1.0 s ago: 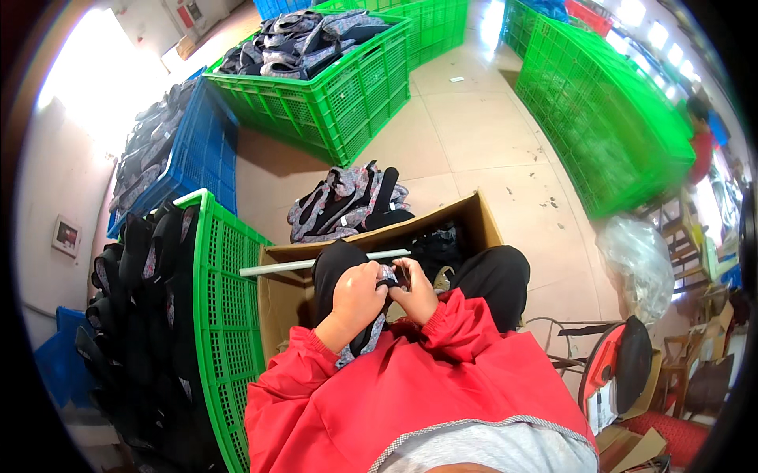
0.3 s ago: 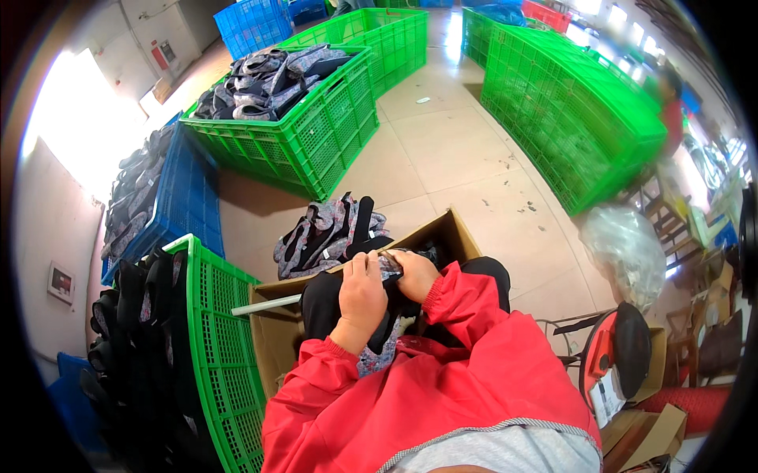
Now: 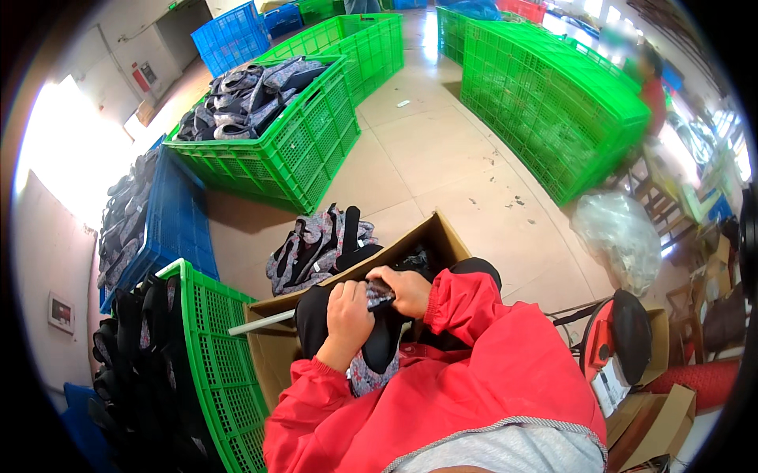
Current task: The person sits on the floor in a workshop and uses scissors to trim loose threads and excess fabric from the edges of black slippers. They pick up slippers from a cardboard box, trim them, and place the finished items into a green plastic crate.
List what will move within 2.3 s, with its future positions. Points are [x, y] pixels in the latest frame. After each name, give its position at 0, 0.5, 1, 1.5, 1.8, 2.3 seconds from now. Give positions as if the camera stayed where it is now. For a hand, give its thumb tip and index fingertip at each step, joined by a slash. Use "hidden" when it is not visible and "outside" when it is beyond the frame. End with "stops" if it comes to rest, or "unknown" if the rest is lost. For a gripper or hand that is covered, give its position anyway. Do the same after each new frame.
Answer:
black slipper with patterned fabric: [378, 339] [371, 358] [358, 360] [361, 361] [349, 354] [313, 338]
small dark thread scissors: [379, 286] [364, 315] [363, 323] [355, 319] [358, 314] [381, 319]
left hand: [365, 305]/[365, 286] [357, 340]/[355, 336] [330, 336]/[352, 332] [340, 345]/[361, 339] [330, 350]/[344, 327] [267, 340]/[275, 316]
right hand: [387, 295]/[373, 277] [385, 329]/[349, 307] [358, 335]/[353, 328] [346, 338]/[344, 338] [350, 329]/[344, 331] [371, 328]/[362, 326]

